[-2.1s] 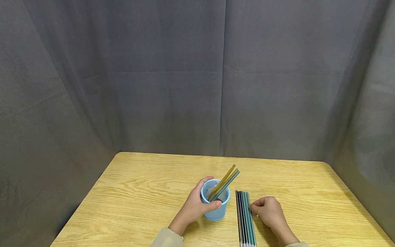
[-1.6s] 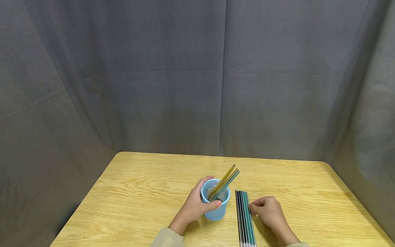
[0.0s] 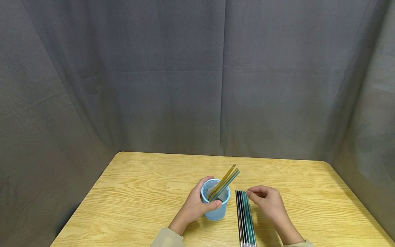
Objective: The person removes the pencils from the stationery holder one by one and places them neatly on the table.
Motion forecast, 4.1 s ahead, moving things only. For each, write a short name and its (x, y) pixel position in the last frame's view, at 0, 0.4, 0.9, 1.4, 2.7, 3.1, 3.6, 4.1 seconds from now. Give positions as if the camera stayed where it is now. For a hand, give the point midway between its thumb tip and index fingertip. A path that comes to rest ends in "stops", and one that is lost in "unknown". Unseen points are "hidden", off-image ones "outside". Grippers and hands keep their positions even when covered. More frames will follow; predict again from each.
right hand: (245, 188) (243, 183) (240, 181) (236, 181) (228, 181) stops

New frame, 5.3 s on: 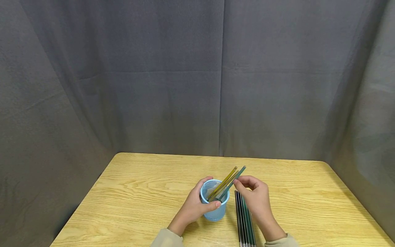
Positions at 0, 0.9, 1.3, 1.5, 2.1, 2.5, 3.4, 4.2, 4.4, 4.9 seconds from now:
green pencil: (231, 184) (239, 179) (244, 177) (247, 175) (255, 179) (256, 189) (257, 198) (256, 207) (256, 209) (255, 213)
right hand: (233, 177) (243, 172) (247, 171) (249, 169) (257, 169) (256, 175) (255, 182) (252, 189) (252, 192) (251, 195)

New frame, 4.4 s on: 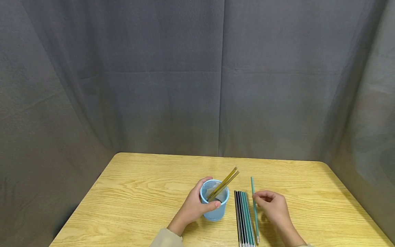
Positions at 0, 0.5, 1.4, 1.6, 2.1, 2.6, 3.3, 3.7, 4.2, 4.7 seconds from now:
green pencil: (255, 209) (255, 213) (253, 215) (254, 216) (253, 218) (252, 218) (254, 225) stops
right hand: (251, 192) (250, 195) (250, 199) (249, 200) (249, 203) (249, 204) (248, 198) (246, 194) (246, 189) (244, 185)

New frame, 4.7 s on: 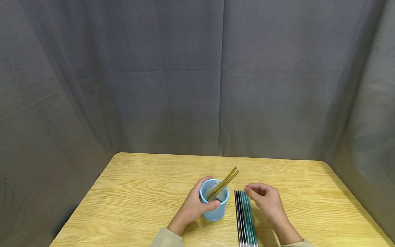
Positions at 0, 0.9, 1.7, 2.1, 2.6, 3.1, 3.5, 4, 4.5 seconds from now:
right hand: (244, 184) (237, 182) (230, 180) (228, 180) (227, 181) (226, 182) (227, 182) (230, 181) (232, 179)

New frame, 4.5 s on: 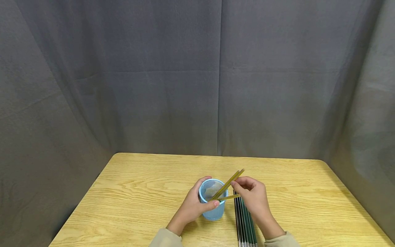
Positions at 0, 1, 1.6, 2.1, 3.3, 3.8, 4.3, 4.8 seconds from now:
yellow pencil: (228, 185) (235, 181) (243, 178) (250, 174) (256, 188) (257, 196) (258, 202) (257, 207)
right hand: (231, 179) (239, 174) (248, 171) (254, 168) (255, 174) (254, 178) (254, 184) (252, 188)

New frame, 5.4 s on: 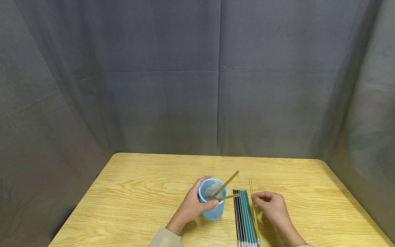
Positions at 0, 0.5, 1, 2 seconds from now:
right hand: (250, 193) (251, 195) (250, 198) (249, 201)

